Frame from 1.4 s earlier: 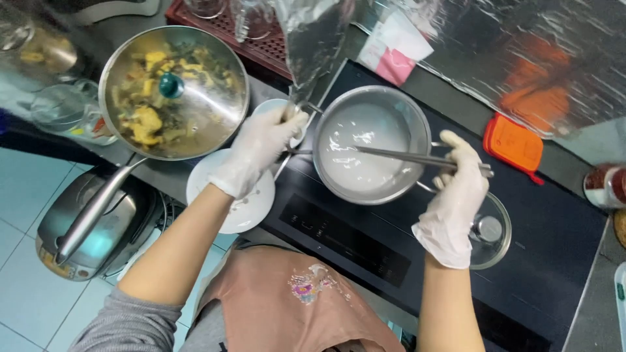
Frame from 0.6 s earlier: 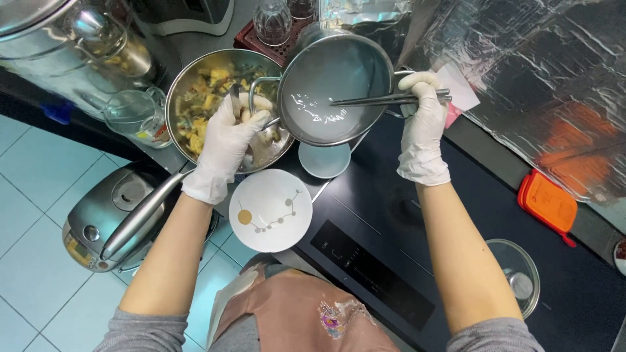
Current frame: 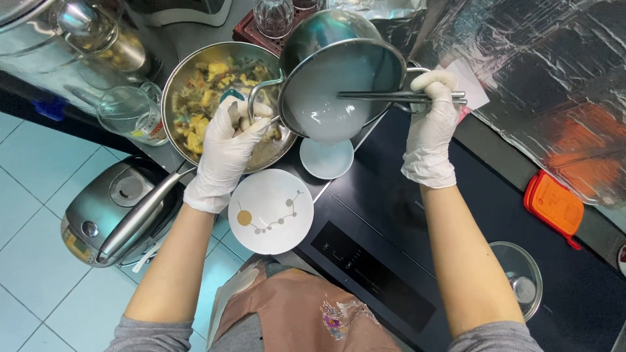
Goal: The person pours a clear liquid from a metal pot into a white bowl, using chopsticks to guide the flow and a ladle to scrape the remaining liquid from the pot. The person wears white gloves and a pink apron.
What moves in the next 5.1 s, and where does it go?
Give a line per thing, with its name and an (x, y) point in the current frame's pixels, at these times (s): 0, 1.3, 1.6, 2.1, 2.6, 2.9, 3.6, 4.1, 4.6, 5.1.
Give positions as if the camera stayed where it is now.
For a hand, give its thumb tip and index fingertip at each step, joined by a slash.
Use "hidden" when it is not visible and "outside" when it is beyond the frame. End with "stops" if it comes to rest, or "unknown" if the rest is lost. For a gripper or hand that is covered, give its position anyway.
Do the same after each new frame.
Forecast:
two-handled steel pot: (340, 78) (340, 80) (340, 80) (340, 79) (340, 76) (339, 76) (336, 82) (275, 132) (242, 166) (231, 167)
pair of metal chopsticks: (402, 96) (399, 97) (399, 96) (403, 90) (402, 92) (401, 92) (398, 85) (345, 149) (336, 199) (390, 231)
left hand: (269, 117)/(264, 102) (265, 121)/(261, 115) (265, 122)/(261, 115) (265, 116)/(259, 106) (264, 121)/(257, 117) (263, 121)/(255, 116) (264, 117)/(258, 109) (195, 176)/(179, 177) (176, 248)/(161, 239) (156, 264)/(139, 267)
right hand: (426, 82)/(418, 87) (426, 84)/(418, 87) (425, 85)/(418, 87) (427, 75)/(419, 78) (427, 78)/(421, 82) (427, 79)/(419, 83) (422, 68)/(414, 68) (372, 131)/(363, 137) (357, 187)/(340, 196) (413, 213)/(385, 221)

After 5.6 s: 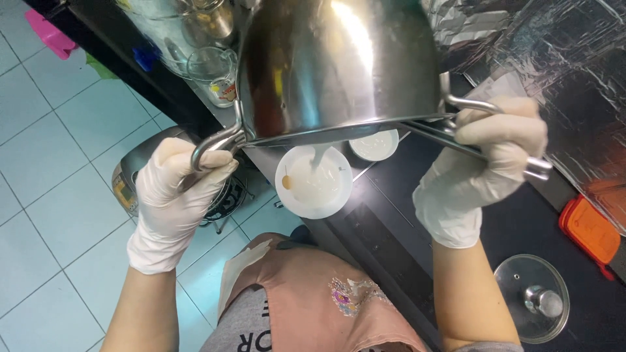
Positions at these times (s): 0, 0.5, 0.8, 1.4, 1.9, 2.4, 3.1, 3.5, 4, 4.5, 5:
two-handled steel pot: (339, 68) (330, 90) (325, 102) (317, 115) (317, 114) (301, 114) (312, 106) (327, 111) (324, 113) (321, 111) (337, 111)
pair of metal chopsticks: (474, 151) (430, 147) (406, 141) (379, 140) (377, 141) (357, 181) (341, 195) (314, 189) (316, 207) (395, 168) (391, 188)
metal ladle spoon: hidden hidden hidden (239, 166) (240, 166) (234, 166) (243, 164) (250, 163) (252, 163) (247, 164) (243, 161)
left hand: (233, 161)/(226, 158) (243, 164)/(238, 163) (254, 155)/(257, 150) (260, 127)/(241, 132) (248, 121)/(233, 156) (237, 127)/(214, 138) (239, 130)/(229, 150) (258, 135)/(258, 152) (251, 138)/(252, 148) (242, 137)/(240, 154) (251, 130)/(243, 161)
right hand: (498, 123)/(468, 140) (455, 124)/(420, 140) (426, 120)/(404, 139) (406, 132)/(394, 139) (405, 132)/(395, 138) (356, 183)/(349, 175) (350, 224)/(341, 208) (316, 232)/(308, 210) (336, 248)/(324, 222) (419, 176)/(400, 162) (420, 198)/(408, 190)

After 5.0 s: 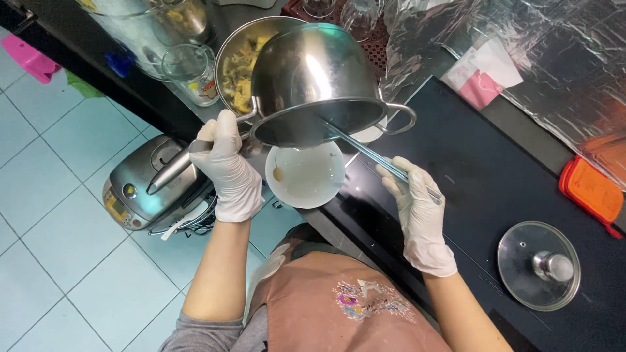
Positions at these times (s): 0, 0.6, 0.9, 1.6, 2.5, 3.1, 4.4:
two-handled steel pot: (318, 86) (314, 86) (312, 88) (311, 93) (314, 99) (308, 98) (306, 104)
pair of metal chopsticks: (383, 161) (360, 188) (372, 171) hidden (363, 197) (366, 197) (371, 211)
left hand: (231, 116)/(225, 148) (221, 112)/(220, 136) (219, 114)/(222, 140) (219, 115)/(226, 143) (224, 117)/(227, 145) (225, 117)/(229, 144) (225, 122)/(214, 166)
right hand: (413, 167)/(401, 161) (378, 204)/(369, 190) (377, 174)/(372, 157) (394, 196)/(386, 181) (388, 213)/(377, 199) (394, 210)/(385, 195) (391, 226)/(377, 215)

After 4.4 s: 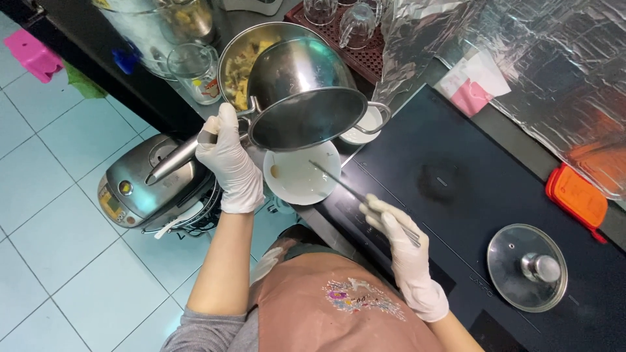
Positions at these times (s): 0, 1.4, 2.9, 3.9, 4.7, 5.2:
two-handled steel pot: (305, 95) (300, 93) (298, 91) (290, 90) (295, 91) (303, 92)
pair of metal chopsticks: (365, 201) (365, 176) (370, 191) (387, 126) (383, 121) (383, 121)
metal ladle spoon: (230, 143) (225, 144) (218, 142) (212, 142) (217, 142) (229, 148)
left hand: (227, 109)/(215, 150) (217, 110)/(225, 134) (205, 98)/(211, 131) (196, 96)/(200, 139) (216, 104)/(216, 132) (220, 102)/(217, 143)
right hand: (384, 215)/(371, 206) (384, 175)/(374, 167) (399, 195)/(393, 193) (379, 142)/(372, 128) (429, 107)/(411, 88) (260, 162)/(250, 178)

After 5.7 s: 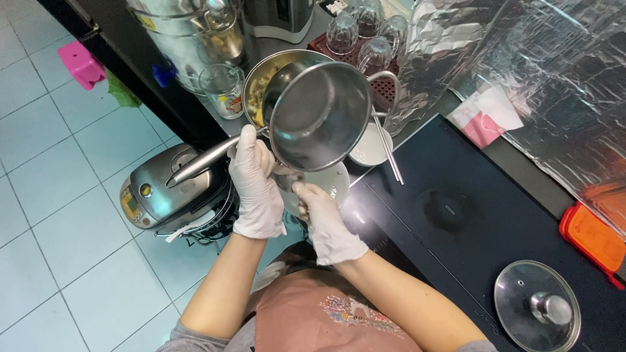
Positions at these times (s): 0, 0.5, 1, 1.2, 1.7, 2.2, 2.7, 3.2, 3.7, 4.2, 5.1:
two-handled steel pot: (316, 115) (331, 120) (343, 128) (323, 102) (312, 109) (317, 114) (324, 110) (325, 111) (325, 115) (325, 119) (335, 126)
metal ladle spoon: (275, 171) (290, 179) (302, 188) (324, 226) (359, 259) (343, 146) (318, 127) (325, 131) hidden hidden (333, 121)
left hand: (255, 127)/(248, 162) (268, 124)/(265, 169) (271, 122)/(270, 169) (260, 113)/(259, 156) (254, 115)/(251, 154) (267, 112)/(259, 144) (276, 106)/(270, 134) (262, 98)/(251, 137) (256, 95)/(249, 138) (249, 101)/(239, 141) (268, 107)/(254, 149)
right hand: (294, 185)/(296, 189) (304, 195)/(306, 199) (317, 205)/(319, 211) (345, 230)/(340, 238) (367, 215)/(363, 215) (345, 163)/(344, 181) (314, 121)/(321, 119) (338, 137)/(324, 123) (325, 106)/(312, 87) (324, 157)/(308, 146) (346, 126)/(337, 105)

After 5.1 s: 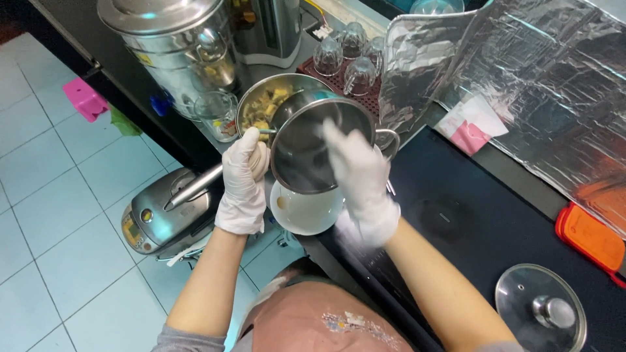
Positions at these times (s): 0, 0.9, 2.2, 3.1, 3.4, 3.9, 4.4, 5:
two-handled steel pot: (322, 143) (314, 142) (303, 140) (313, 138) (314, 138) (317, 144) (314, 142) (317, 139)
metal ladle spoon: (321, 139) (326, 150) (320, 138) (324, 123) (328, 145) (340, 130) (335, 154) (320, 173)
left hand: (259, 129)/(247, 169) (256, 126)/(244, 167) (254, 126)/(244, 161) (266, 119)/(255, 153) (268, 121)/(255, 155) (267, 133)/(254, 165) (266, 133)/(255, 165) (277, 134)/(274, 153)
right hand: (333, 143)/(323, 124) (339, 156)/(324, 141) (342, 147)/(327, 131) (338, 118)/(328, 98) (341, 158)/(331, 141) (350, 152)/(347, 134) (349, 145)/(346, 143) (339, 175)/(328, 171)

